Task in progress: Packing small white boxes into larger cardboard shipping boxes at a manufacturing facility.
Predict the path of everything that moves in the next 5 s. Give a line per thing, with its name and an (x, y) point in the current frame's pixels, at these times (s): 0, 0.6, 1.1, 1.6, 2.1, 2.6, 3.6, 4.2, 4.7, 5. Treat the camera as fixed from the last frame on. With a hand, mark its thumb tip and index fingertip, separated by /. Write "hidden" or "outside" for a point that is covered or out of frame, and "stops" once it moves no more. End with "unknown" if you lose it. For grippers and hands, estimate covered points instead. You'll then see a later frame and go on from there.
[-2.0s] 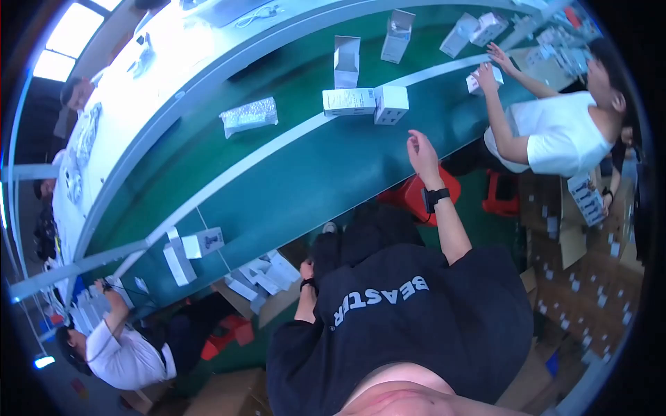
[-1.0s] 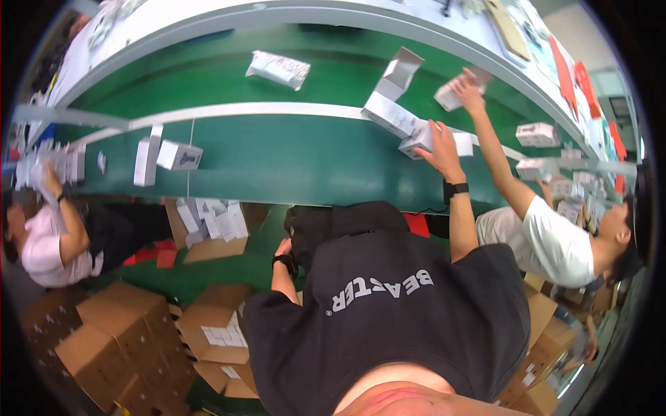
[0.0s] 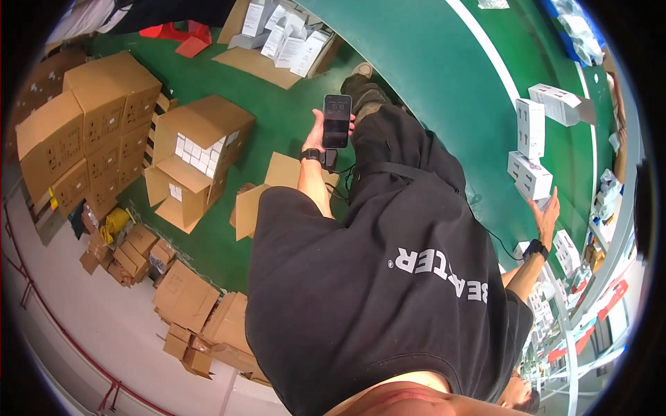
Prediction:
black smartphone: (336, 121) (317, 78) hidden hidden hidden hidden hidden hidden hidden hidden
small white product box: (540, 202) (518, 204) (500, 184) (490, 102) (486, 83) (485, 67) (479, 56) (478, 57) (477, 62) (478, 63)
small white product box: (531, 128) (531, 128) (531, 128) (531, 128) (534, 120) (531, 118) (515, 102) stops
small white product box: (530, 174) (530, 174) (530, 174) (530, 174) (530, 174) (530, 174) (534, 177) (531, 129) stops
small white product box: hidden hidden hidden (535, 206) (535, 206) (535, 206) (535, 206) (535, 206) (526, 187) (529, 163)
left hand: (310, 108)/(350, 115) (319, 88)/(322, 83) (327, 89)/(335, 85) (336, 78)/(333, 84) (364, 75)/(366, 62) (489, 76)/(514, 55) (486, 91)/(515, 75) stops
right hand: (529, 202)/(556, 186) (524, 213)/(542, 205) (501, 193)/(525, 198) (502, 110)/(525, 123) (522, 122)/(546, 115) (524, 109)/(551, 118) (530, 180)/(548, 170) (526, 140)/(551, 140) (518, 202)/(543, 190) (520, 188)/(531, 167)

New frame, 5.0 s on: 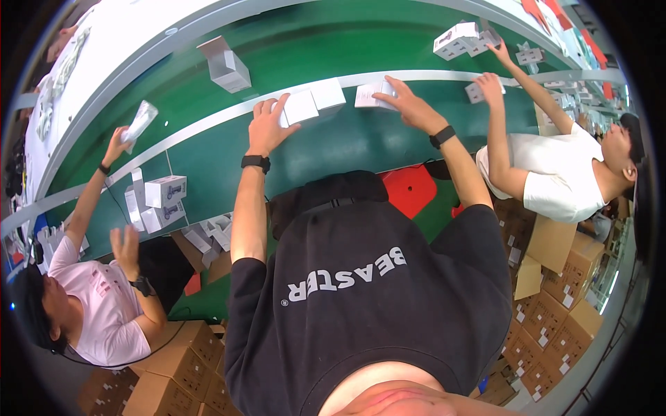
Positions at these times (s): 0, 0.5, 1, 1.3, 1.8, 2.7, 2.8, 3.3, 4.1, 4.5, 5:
small white product box: (375, 96) (370, 101) (367, 100) (363, 99) (356, 96) (356, 96) (356, 96) (356, 96) (356, 96) (357, 88) (356, 105)
small white product box: (483, 92) (483, 92) (483, 92) (483, 92) (420, 89) (422, 95) (423, 91) (423, 91) (387, 90) (384, 86) (380, 105)
right hand: (400, 111)/(379, 94) (371, 94)/(386, 85) (380, 80)/(384, 92) (368, 77)/(375, 78) (423, 75)/(446, 60) (426, 82)/(438, 70) (422, 86)/(431, 72) (422, 82)/(429, 71) (379, 104)/(368, 68) (373, 105)/(364, 74) (367, 122)/(366, 90)

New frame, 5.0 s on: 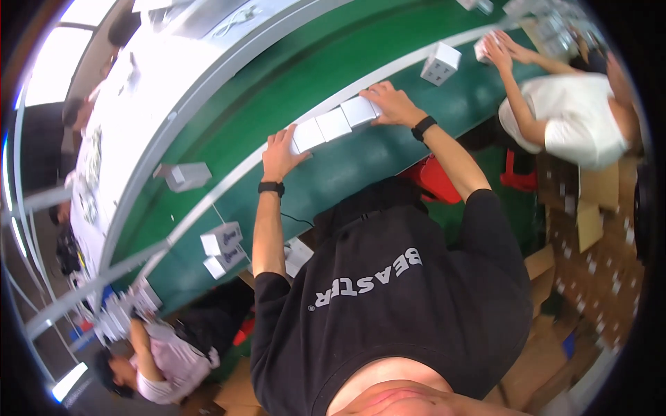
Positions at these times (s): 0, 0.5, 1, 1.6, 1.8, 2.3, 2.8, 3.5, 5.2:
small white product box: (290, 144) (341, 176) (449, 284) (469, 286) (470, 286) (472, 286) (472, 286) hidden hidden
small white product box: (308, 135) (358, 188) (445, 300) (464, 297) (461, 295) (466, 297) (466, 297) hidden hidden
small white product box: (333, 125) (376, 200) (435, 312) (456, 304) (454, 301) (459, 303) (459, 303) hidden hidden
small white product box: (358, 111) (396, 210) (424, 320) (446, 309) (444, 306) (446, 307) (446, 307) (446, 307) hidden
small white product box: (376, 105) (416, 221) (422, 334) (443, 317) (444, 318) (445, 319) (445, 319) (443, 313) (428, 305)
left hand: (306, 155)/(293, 125) (330, 185)/(353, 164) (433, 279)/(453, 287) (459, 283)/(468, 291) (456, 283)/(467, 288) (411, 255)/(416, 252) unknown
right hand: (376, 123)/(362, 93) (397, 230)/(414, 212) (412, 322)/(429, 326) (437, 309)/(447, 315) (444, 306)/(450, 314) (399, 294)/(405, 298) (413, 310)/(409, 309) (442, 316)/(442, 313) (425, 313)/(426, 313)

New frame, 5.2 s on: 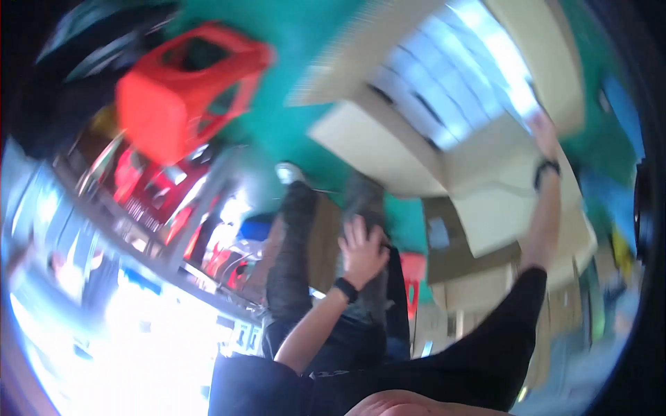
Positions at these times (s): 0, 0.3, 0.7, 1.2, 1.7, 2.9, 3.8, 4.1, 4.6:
small white product box: (526, 102) (544, 99) stops
small white product box: hidden hidden (93, 244) (93, 244) (93, 244) (187, 295) stops
small white product box: hidden hidden (77, 235) (77, 235) (77, 235) (169, 292) (166, 296) (167, 292) (168, 289)
small white product box: hidden hidden (66, 224) (66, 224) (66, 189) (154, 287) (154, 298) stops
small white product box: hidden hidden (265, 338) (265, 338) (265, 338) (262, 336) (259, 327) (203, 309) (197, 304)
left hand: (389, 250)/(382, 227) (346, 244)/(346, 229) (254, 271)/(254, 261) (239, 259)/(235, 263) (161, 250)/(171, 243) (262, 335)/(257, 344) (253, 336)/(265, 331) (198, 314)/(206, 311) (246, 320)/(234, 326)
right hand: (536, 121)/(538, 115) (552, 115)/(555, 106) (362, 169)/(365, 161) (119, 227)/(112, 213) (62, 189)/(63, 168) (151, 282)/(141, 273) (157, 284)/(152, 289) stops

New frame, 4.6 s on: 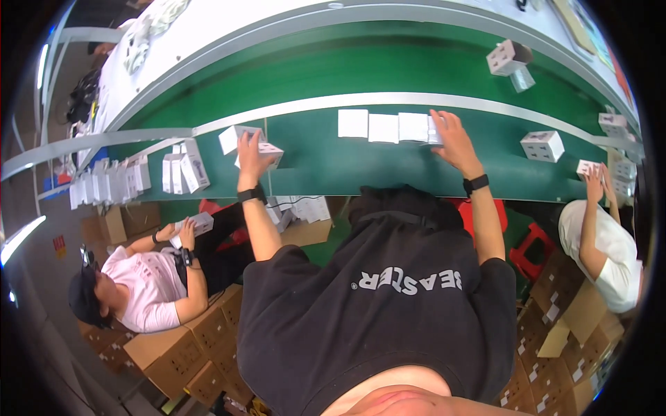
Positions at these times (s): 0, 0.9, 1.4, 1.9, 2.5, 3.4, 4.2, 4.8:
small white product box: (383, 128) (383, 128) (384, 129) (377, 119) (436, 289) (410, 320) hidden hidden
small white product box: (413, 127) (413, 127) (413, 128) (403, 125) (428, 302) (400, 324) hidden hidden
small white product box: (435, 130) (435, 129) (431, 131) (422, 122) (425, 317) (395, 333) hidden hidden
small white product box: (353, 124) (353, 123) (355, 123) (353, 115) (450, 277) (421, 317) hidden hidden
small white product box: (262, 157) (329, 128) (336, 125) (339, 122) (458, 275) (432, 315) hidden hidden
left hand: (278, 156)/(262, 126) (335, 130)/(311, 115) (336, 146)/(341, 104) (336, 120)/(342, 88) (441, 261)/(464, 271) (424, 307)/(426, 318) (376, 203)/(380, 193) (348, 183)/(349, 161)
right hand: (436, 150)/(432, 111) (436, 146)/(433, 110) (424, 148)/(424, 113) (415, 139)/(419, 118) (415, 308)/(433, 315) (396, 321)/(400, 332) (368, 279)/(367, 277) (465, 202)/(472, 199)

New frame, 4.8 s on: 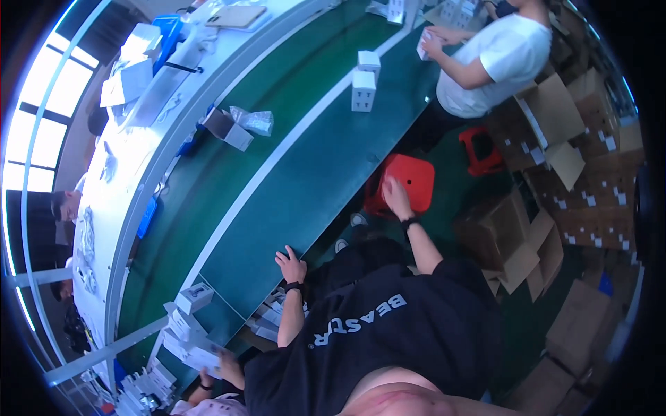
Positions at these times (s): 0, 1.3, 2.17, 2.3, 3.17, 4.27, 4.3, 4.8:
small white product box: (195, 297) (195, 297) (195, 297) (195, 297) (195, 297) (199, 286) (201, 285) (263, 224)
small white product box: (363, 92) (369, 140) (314, 163) (314, 160) (300, 175) (290, 202) stops
small white product box: (368, 64) (358, 107) (327, 149) (329, 145) (316, 156) (304, 176) stops
small white product box: hidden (364, 74) (376, 66) (381, 70) (331, 142) (316, 159) stops
left hand: (299, 262)/(284, 247) (379, 166)/(353, 145) (331, 168)/(313, 145) (333, 163)/(322, 139) (323, 177)/(301, 150) (202, 289)/(180, 289) (202, 287)/(180, 288) (258, 226)/(238, 225)
right hand: (383, 184)/(387, 177) (346, 113)/(349, 98) (363, 73)/(358, 53) (391, 71)/(378, 49) (342, 149)/(322, 129) (332, 171)/(297, 153) (331, 171)/(297, 154) (326, 175)/(298, 155)

